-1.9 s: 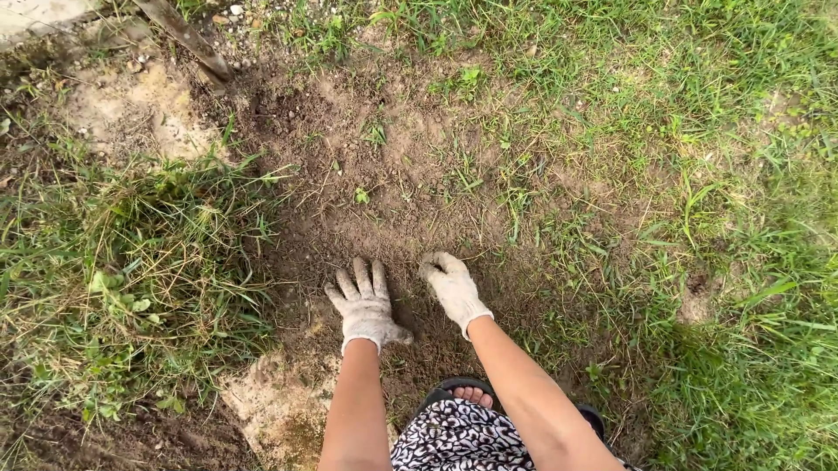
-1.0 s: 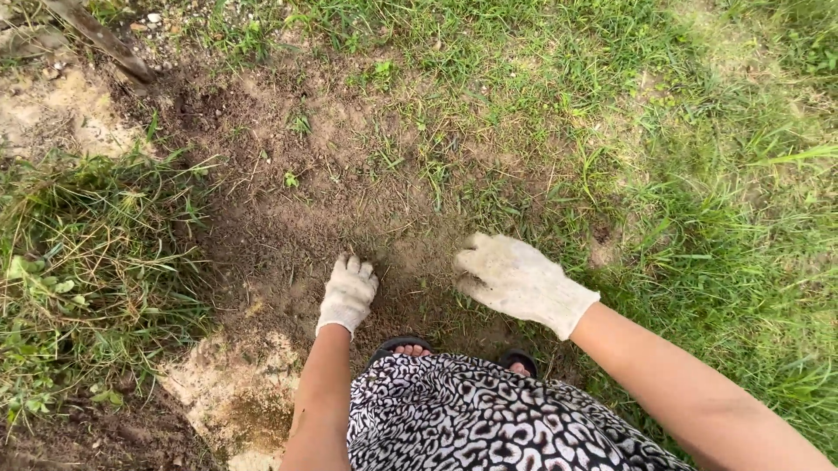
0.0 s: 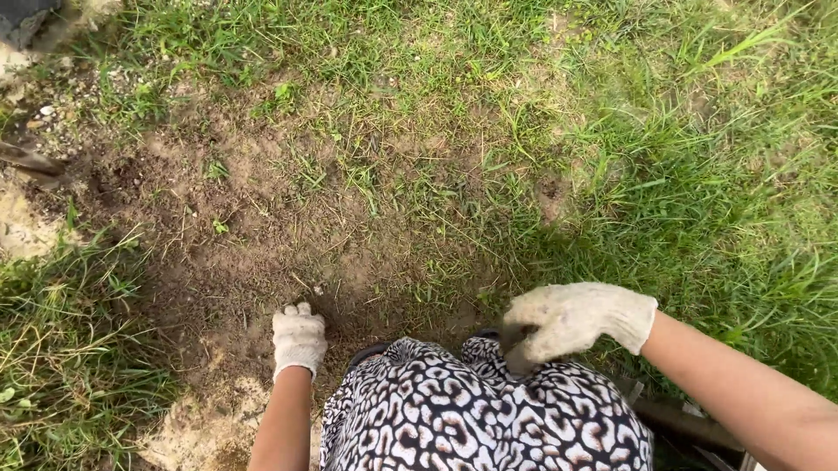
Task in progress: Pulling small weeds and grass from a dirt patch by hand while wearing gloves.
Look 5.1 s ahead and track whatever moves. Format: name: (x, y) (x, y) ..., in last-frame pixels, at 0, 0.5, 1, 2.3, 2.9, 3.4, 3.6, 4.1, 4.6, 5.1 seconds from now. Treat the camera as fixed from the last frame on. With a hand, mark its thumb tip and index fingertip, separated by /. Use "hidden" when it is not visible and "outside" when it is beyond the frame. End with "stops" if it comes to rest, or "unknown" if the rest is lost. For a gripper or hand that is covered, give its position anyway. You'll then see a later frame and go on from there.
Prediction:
left hand: (314, 333)/(314, 330) (332, 289)/(330, 291) (373, 233)/(369, 232) (381, 243)/(375, 245) (337, 291)/(334, 278) (393, 287)/(392, 280) (395, 288)/(390, 288) (390, 291)/(389, 299) (401, 280)/(410, 277) (398, 297)/(411, 290)
right hand: (524, 345)/(501, 337) (490, 284)/(494, 279) (521, 219)/(527, 205) (454, 213)/(469, 220) (405, 194)/(416, 182) (430, 203)/(438, 193) (434, 198)/(441, 190) (446, 197)/(455, 194) (453, 202)/(459, 191) (452, 198)/(462, 188)

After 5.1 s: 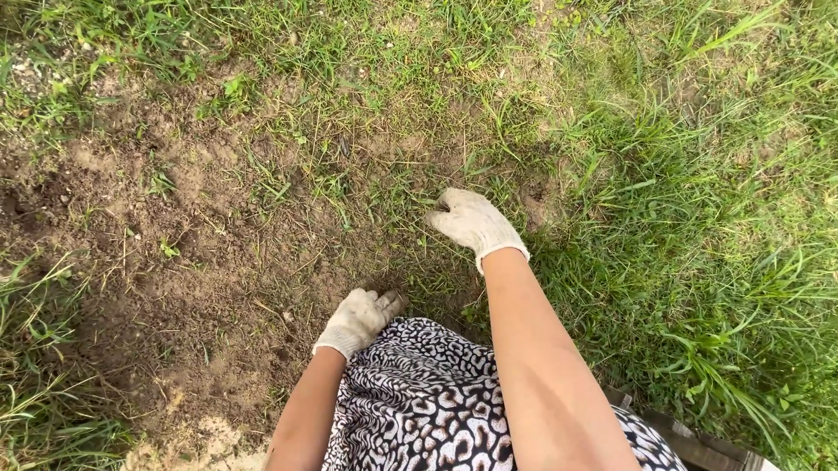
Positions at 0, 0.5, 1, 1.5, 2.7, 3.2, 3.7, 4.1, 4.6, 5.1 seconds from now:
small tuft of grass with soil: hidden hidden hidden hidden (366, 281) hidden hidden hidden (340, 286) hidden
left hand: (377, 315)/(392, 306) (379, 310)/(390, 304) (383, 310)/(386, 310) (380, 294)/(384, 288) (379, 294)/(377, 286) (394, 298)/(394, 292) (397, 284)/(392, 283) (383, 293)/(373, 303) (357, 299)/(338, 292) (414, 283)/(426, 265)
right hand: (434, 218)/(444, 202) (440, 222)/(447, 204) (453, 224)/(462, 209) (442, 224)/(450, 207) (448, 221)/(455, 209) (449, 222)/(457, 207) (457, 220)/(464, 208) (456, 222)/(462, 214) (427, 230)/(435, 216) (468, 229)/(476, 228)

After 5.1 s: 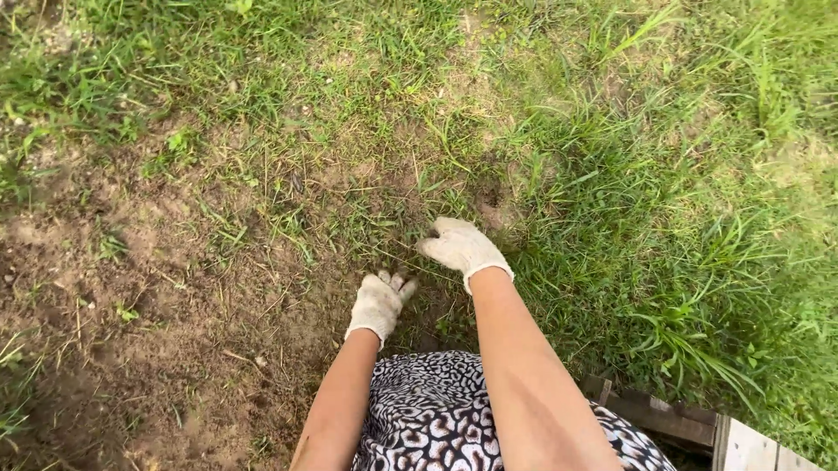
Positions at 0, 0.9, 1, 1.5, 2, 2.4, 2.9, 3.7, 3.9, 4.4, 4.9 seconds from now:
small tuft of grass with soil: hidden hidden hidden (304, 254) (207, 316) (109, 425) hidden hidden hidden hidden hidden
left hand: (387, 304)/(396, 284) (369, 294)/(382, 295) (373, 291)/(377, 300) (317, 262)/(306, 244) (213, 333)/(203, 317) (121, 439)/(108, 419) (100, 446)/(16, 451) (104, 450)/(93, 455) (93, 426)/(52, 425) (303, 390)/(295, 354) (141, 406)/(81, 407)
right hand: (424, 244)/(434, 241) (415, 241)/(423, 236) (414, 239)/(420, 231) (394, 259)/(386, 243) (320, 283)/(314, 271) (254, 323)/(255, 291) (202, 351)/(206, 312) (177, 333)/(181, 298) (183, 328)/(190, 291) (275, 311)/(280, 284) (294, 299)/(302, 283)

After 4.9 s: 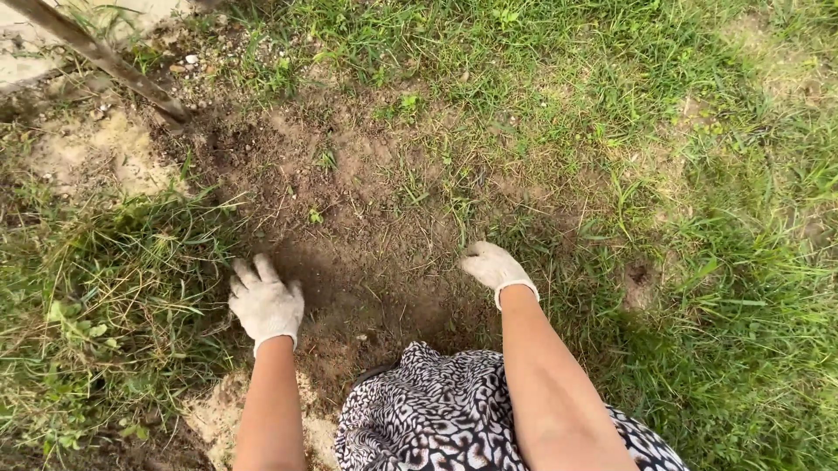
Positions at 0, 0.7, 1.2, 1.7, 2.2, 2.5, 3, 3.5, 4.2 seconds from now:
left hand: (295, 285)/(260, 262) (348, 340)/(298, 291) (349, 341)/(297, 291) (349, 342)/(298, 293) (351, 340)/(299, 293) (352, 339)/(298, 293) (353, 338)/(298, 292) (351, 338)/(298, 292) (345, 335)/(297, 293)
right hand: (462, 265)/(463, 256) (361, 307)/(361, 309) (362, 293)/(356, 293) (364, 283)/(357, 278) (368, 273)/(370, 271) (370, 309)/(357, 305) (366, 301)/(353, 288) (346, 292)/(340, 282) (378, 284)/(375, 279)

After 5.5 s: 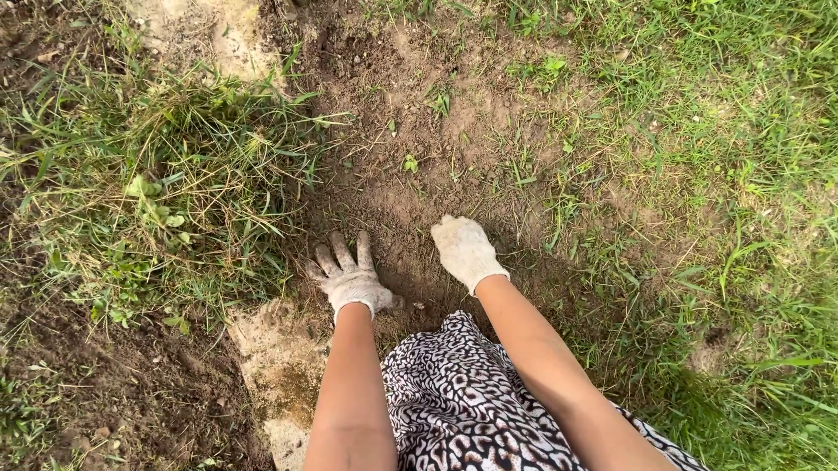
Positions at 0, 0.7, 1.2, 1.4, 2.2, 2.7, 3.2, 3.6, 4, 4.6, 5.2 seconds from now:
right hand: (448, 245)/(441, 243) (433, 223)/(429, 219) (421, 224)/(417, 210) (431, 257)/(430, 225) (450, 267)/(446, 262) (453, 269)/(453, 265) (460, 305)/(464, 302) (455, 314)/(461, 316) (431, 237)/(424, 222) (446, 255)/(446, 259) (448, 269)/(450, 271)

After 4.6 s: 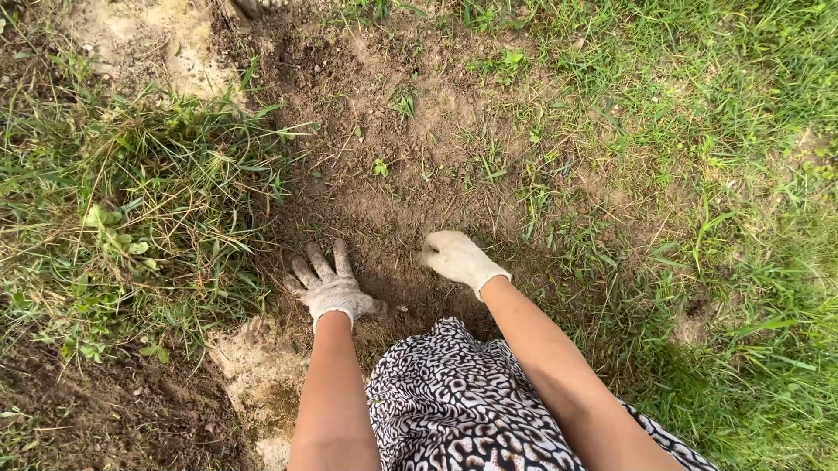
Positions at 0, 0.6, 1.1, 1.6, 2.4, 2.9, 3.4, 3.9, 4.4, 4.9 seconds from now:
small green leafy seedling: (380, 167) (380, 167) (380, 167) (380, 167) (380, 167) (359, 214) (338, 259) (347, 252) stops
left hand: (379, 304)/(335, 244) (378, 305)/(335, 244) (379, 306)/(335, 244) (380, 308)/(336, 245) (378, 303)/(335, 244) (375, 304)/(332, 240) (369, 289)/(326, 238) stops
right hand: (424, 257)/(426, 261) (429, 271)/(431, 273) (415, 276)/(427, 271) (428, 228)/(426, 229) (408, 244)/(411, 221) (376, 202)/(373, 161) (331, 244)/(330, 220) (390, 212)/(382, 206) (461, 173)/(462, 163) (419, 210)/(412, 206)

